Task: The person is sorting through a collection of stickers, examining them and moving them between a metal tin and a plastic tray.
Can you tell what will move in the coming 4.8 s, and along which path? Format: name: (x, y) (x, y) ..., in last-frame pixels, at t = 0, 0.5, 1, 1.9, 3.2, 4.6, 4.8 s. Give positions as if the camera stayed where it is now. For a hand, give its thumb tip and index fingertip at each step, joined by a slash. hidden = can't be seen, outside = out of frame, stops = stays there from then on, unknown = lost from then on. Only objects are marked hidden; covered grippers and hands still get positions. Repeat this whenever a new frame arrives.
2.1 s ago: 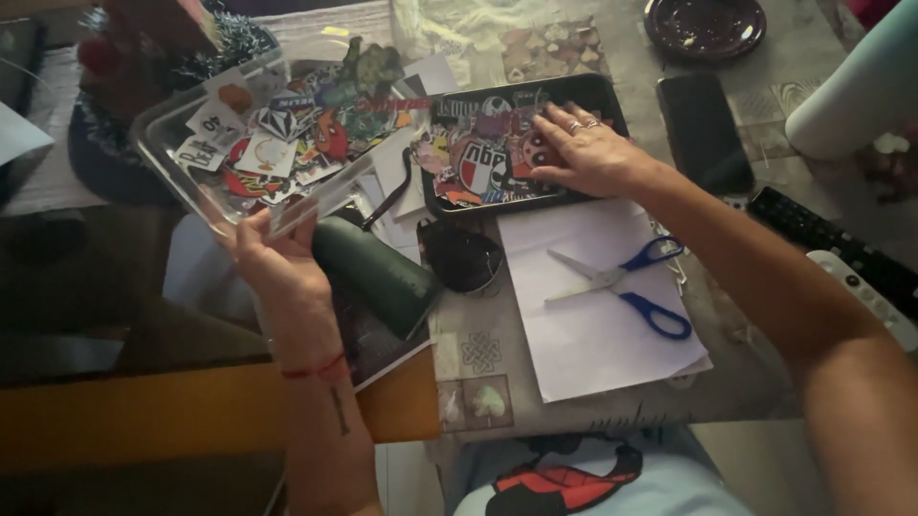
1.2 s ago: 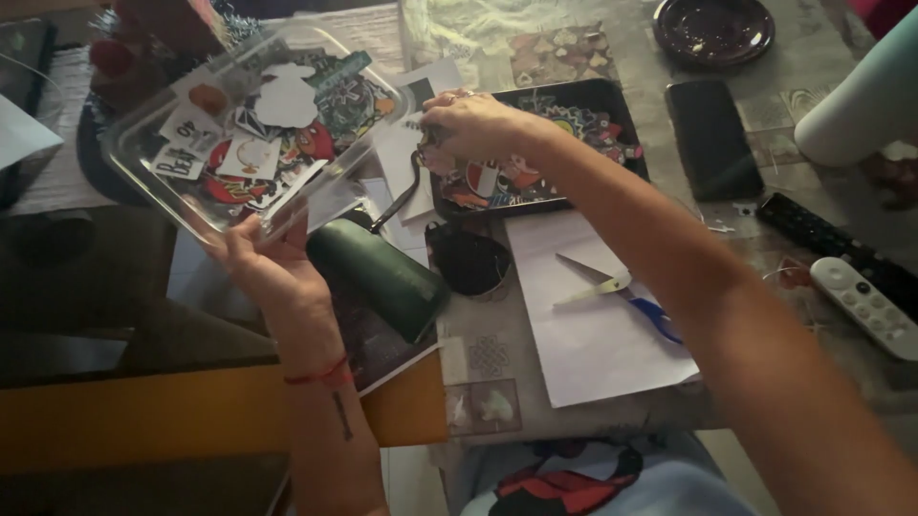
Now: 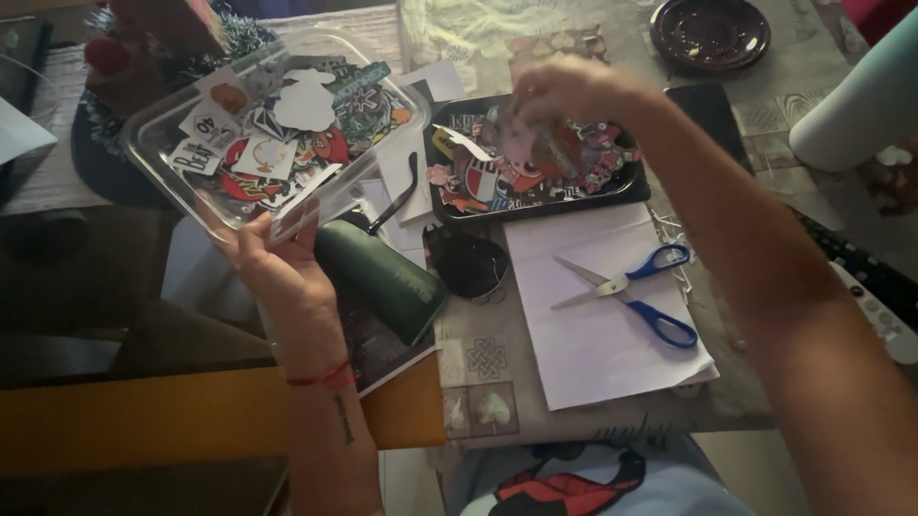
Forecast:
clear plastic container: (275, 136) (280, 136) (278, 130) (317, 141) (333, 138) (473, 158) (469, 157)
white Beatles sticker: (195, 158) (197, 159) (192, 156) (235, 152) (255, 144) (387, 132) (377, 134)
white sticker with number 40: (205, 125) (207, 124) (207, 123) (250, 122) (274, 115) (413, 112) (403, 116)
left hand: (268, 223)/(195, 195) (269, 223)/(197, 193) (265, 217)/(199, 197) (294, 212)/(238, 187) (315, 223)/(247, 182) (408, 222)/(366, 161) (403, 221)/(360, 162)
right hand: (524, 113)/(517, 115) (465, 144)/(489, 154) (469, 155)/(473, 146) (482, 192)/(473, 171) (616, 152)/(619, 131) (490, 163)/(496, 131) (529, 98)/(552, 125)

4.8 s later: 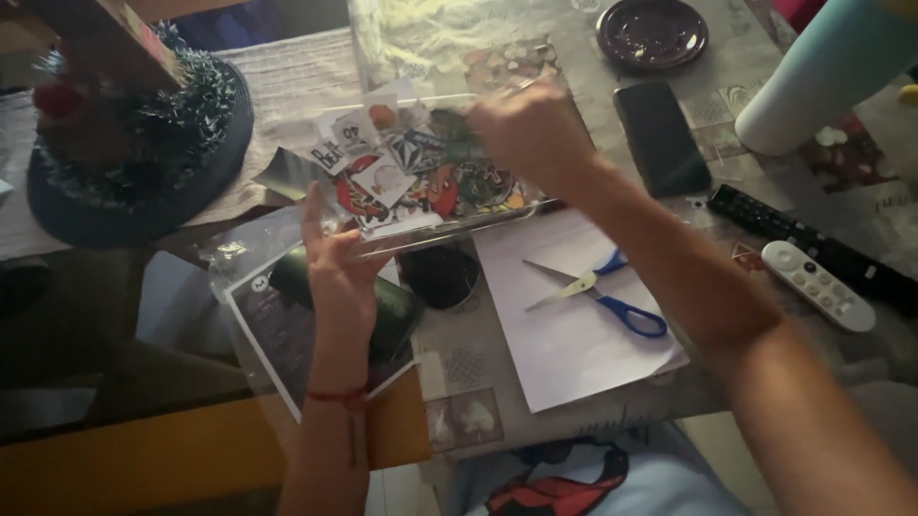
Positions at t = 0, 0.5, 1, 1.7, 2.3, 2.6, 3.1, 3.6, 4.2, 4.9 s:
clear plastic container: (423, 169) (357, 164) (406, 164) (428, 168) (373, 164) (314, 163) (297, 162) (301, 163) (310, 158) (310, 160)
round green, white and red AGV sticker: hidden hidden hidden hidden (455, 173) (405, 155) (394, 146) (398, 151) (408, 150) (407, 152)
white Beatles sticker: (328, 155) (284, 163) (315, 160) (341, 160) (294, 164) (236, 172) (218, 174) (224, 176) (233, 168) (232, 170)
white sticker with number 40: (353, 135) (303, 137) (339, 135) (364, 136) (290, 141) (250, 143) (230, 143) (236, 145) (247, 138) (246, 140)
left hand: (362, 238)/(315, 183) (331, 235)/(273, 188) (350, 229)/(302, 187) (372, 233)/(326, 190) (348, 236)/(285, 187) (301, 239)/(233, 200) (283, 241)/(213, 205) (279, 232)/(224, 206) (288, 236)/(222, 207) (294, 240)/(230, 199)
right hand: (476, 107)/(501, 131) (524, 110)/(525, 102) (491, 157)/(484, 116) (469, 190)/(472, 126) (521, 136)/(521, 123) (534, 138)/(538, 104) (549, 119)/(534, 102) (525, 169)/(486, 161) (507, 167)/(472, 145) (481, 155)/(473, 127)

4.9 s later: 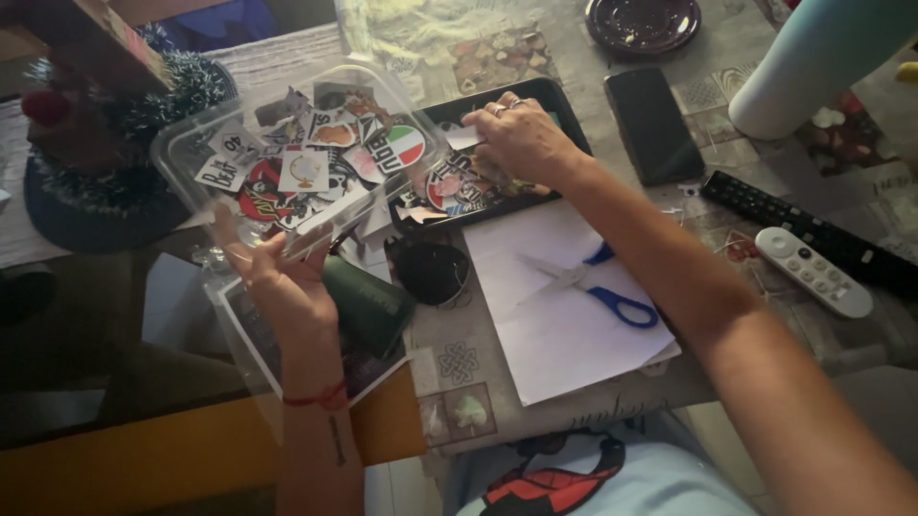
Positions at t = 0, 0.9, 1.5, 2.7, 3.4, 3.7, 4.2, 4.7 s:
clear plastic container: (298, 161) (300, 161) (311, 163) (432, 172) (414, 166) (366, 168) (304, 177) (278, 168)
round green, white and red AGV sticker: (396, 149) (397, 148) (409, 153) (508, 201) (503, 180) (520, 164) (539, 170) (539, 170)
bunch of stickers with orange and white one on top: (333, 130) (335, 131) (347, 134) (457, 157) (474, 116) (501, 98) (522, 113) (520, 133)
round red Santa Cruz sticker: hidden hidden hidden hidden (374, 187) (374, 173) (331, 177) (303, 169)
green Monster sticker: hidden hidden hidden hidden hidden (322, 208) (282, 214) (257, 218)
white Beatles sticker: (219, 173) (220, 175) (233, 173) (346, 157) (326, 160) (282, 167) (240, 173) (208, 177)
white sticker with number 40: (232, 143) (233, 142) (247, 142) (371, 135) (359, 146) (319, 153) (279, 158) (246, 158)
left hand: (284, 242)/(220, 203) (285, 242)/(219, 206) (290, 239)/(227, 210) (370, 236)/(329, 187) (357, 237)/(309, 186) (318, 238)/(265, 189) (274, 245)/(219, 200) (249, 251)/(188, 211)
right hand: (474, 149)/(465, 121) (476, 127)/(486, 136) (522, 196)/(551, 161) (467, 175)/(468, 125) (489, 127)/(496, 118) (510, 114)/(520, 100) (531, 124)/(546, 103) (564, 99)/(545, 93)

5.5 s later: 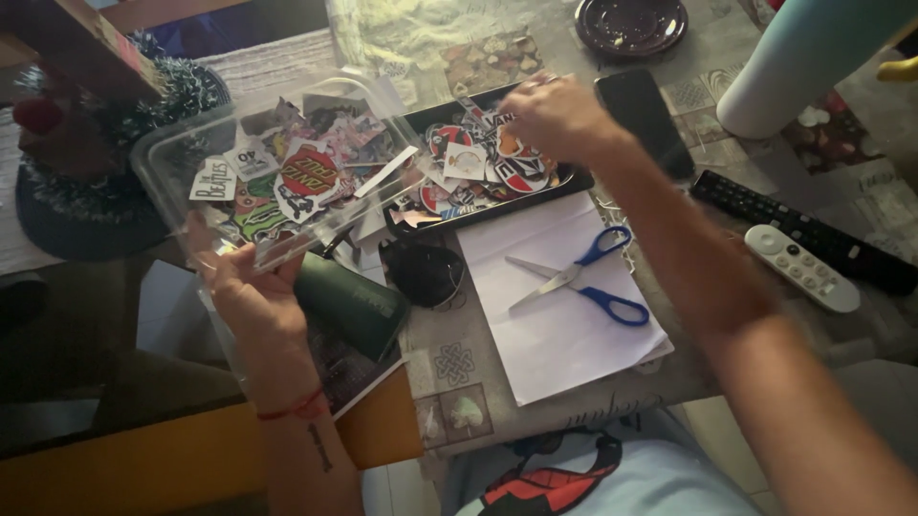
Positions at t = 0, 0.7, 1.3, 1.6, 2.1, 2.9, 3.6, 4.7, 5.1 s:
clear plastic container: (281, 172) (304, 168) (372, 175) (373, 174) (364, 173) (335, 173) (238, 177) (229, 179) (285, 163)
round red Santa Cruz sticker: (307, 175) (329, 171) (387, 185) (387, 188) (376, 187) (384, 185) (444, 193) stops
green Monster sticker: (262, 219) (279, 215) (328, 215) (330, 215) (321, 212) (314, 209) (245, 221) (235, 221) (281, 207)
white Beatles sticker: (214, 179) (235, 174) (298, 164) (301, 167) (290, 164) (266, 167) (172, 192) (163, 196) (219, 172)
white sticker with number 40: (251, 159) (275, 154) (337, 153) (342, 154) (332, 150) (308, 151) (209, 166) (197, 168) (271, 161)
left hand: (249, 249)/(194, 211) (268, 247)/(216, 201) (312, 244)/(271, 187) (312, 244)/(273, 187) (304, 242)/(263, 187) (285, 238)/(235, 193) (206, 245)/(183, 242) (203, 246)/(169, 232) (261, 246)/(201, 208)
right hand: (498, 127)/(495, 117) (503, 134)/(469, 131) (445, 121)/(435, 121) (398, 120)/(402, 113) (393, 114)/(399, 120) (388, 182)/(384, 165) (450, 167)/(436, 156) (422, 164)/(409, 157) (433, 132)/(427, 132)

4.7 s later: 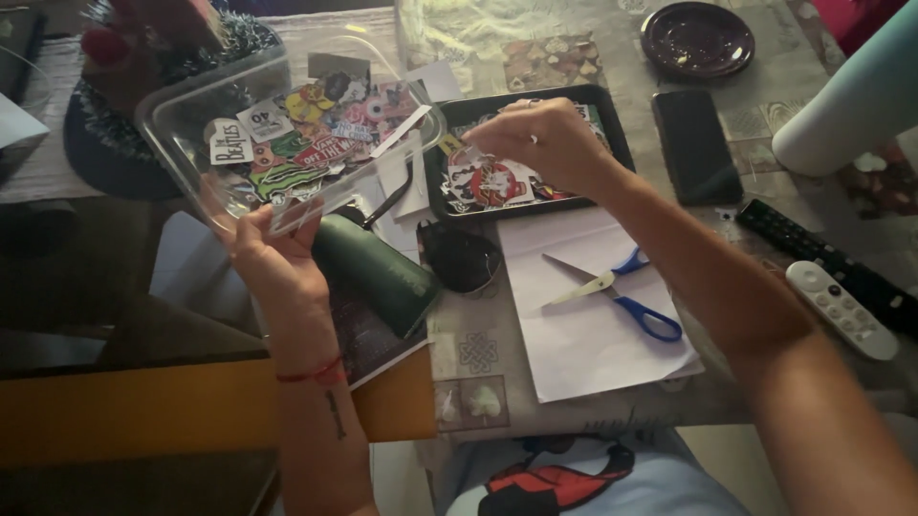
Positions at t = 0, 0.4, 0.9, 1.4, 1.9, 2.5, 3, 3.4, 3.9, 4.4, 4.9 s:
clear plastic container: (291, 136) (345, 130) (442, 153) (424, 152) (393, 151) (313, 143) (282, 142) (287, 141) (273, 140) stops
green Monster sticker: (287, 179) (331, 173) (406, 187) (418, 187) (430, 174) (479, 145) stops
white Beatles sticker: (228, 142) (281, 128) (382, 143) (396, 151) (413, 139) (433, 125) (418, 116) (419, 121) (406, 107) (410, 101) (410, 97)
white sticker with number 40: (264, 120) (335, 125) (413, 130) (416, 135) (405, 132) (401, 121) (384, 115) (385, 120) (370, 110) (374, 105) (375, 102)
left hand: (259, 197)/(225, 179) (310, 207)/(256, 161) (371, 210)/(336, 152) (365, 209)/(324, 156) (356, 206)/(304, 155) (287, 212)/(225, 163) (255, 219)/(197, 172) (249, 216)/(187, 185) (241, 214)/(179, 185) (246, 212)/(184, 183) (252, 219)/(185, 177)
right hand: (479, 151)/(467, 143) (493, 122)/(486, 121) (429, 187)/(432, 112) (443, 184)/(444, 143) (470, 151)/(434, 125) (516, 141)/(494, 117) (497, 112)/(481, 96) (457, 167)/(461, 140) (454, 203)/(434, 161) (458, 192)/(445, 158) (457, 165)/(447, 163)

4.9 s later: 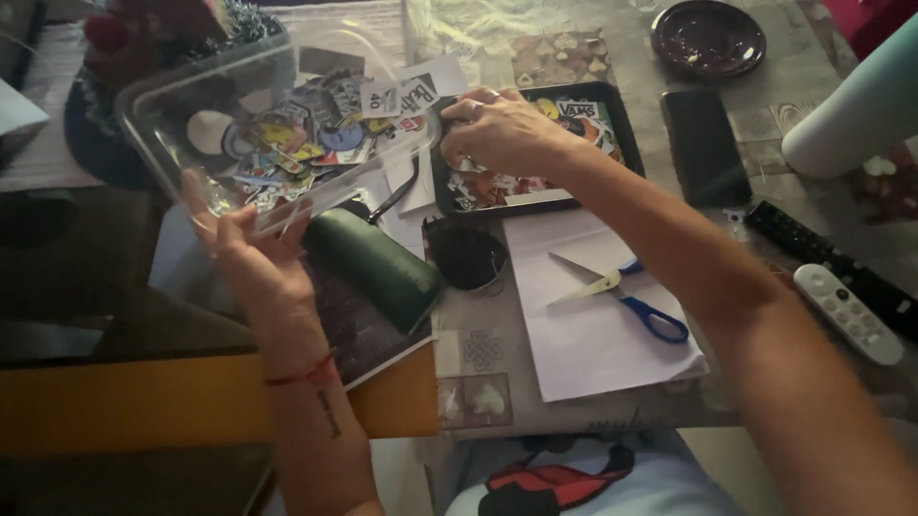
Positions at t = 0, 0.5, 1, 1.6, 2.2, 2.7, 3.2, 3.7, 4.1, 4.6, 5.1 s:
clear plastic container: (278, 132) (284, 137) (305, 136) (395, 136) (375, 134) (410, 137) (391, 137) (392, 136) (357, 127) (388, 132) (443, 145)
white Beatles sticker: (416, 96) (419, 103) (439, 116) (520, 138) (550, 163) (550, 163) (550, 163) (550, 163) hidden hidden hidden
white sticker with number 40: (380, 100) (388, 106) (406, 113) (494, 128) (488, 139) (533, 138) (592, 154) (590, 160) hidden hidden hidden
left hand: (255, 218)/(188, 174) (261, 214)/(197, 171) (270, 210)/(210, 177) (361, 204)/(303, 150) (348, 206)/(288, 150) (366, 204)/(312, 150) (357, 209)/(299, 154) (359, 207)/(301, 153) (337, 205)/(279, 160) (355, 208)/(300, 154) (384, 201)/(334, 148)
right hand: (462, 165)/(451, 163) (521, 142)/(512, 128) (476, 183)/(458, 154) (515, 131)/(520, 91) (543, 134)/(544, 127) (529, 133)/(528, 119) (575, 122)/(566, 121) (562, 117)/(573, 127) (581, 146)/(561, 154) (568, 158)/(571, 153) (493, 148)/(490, 99)

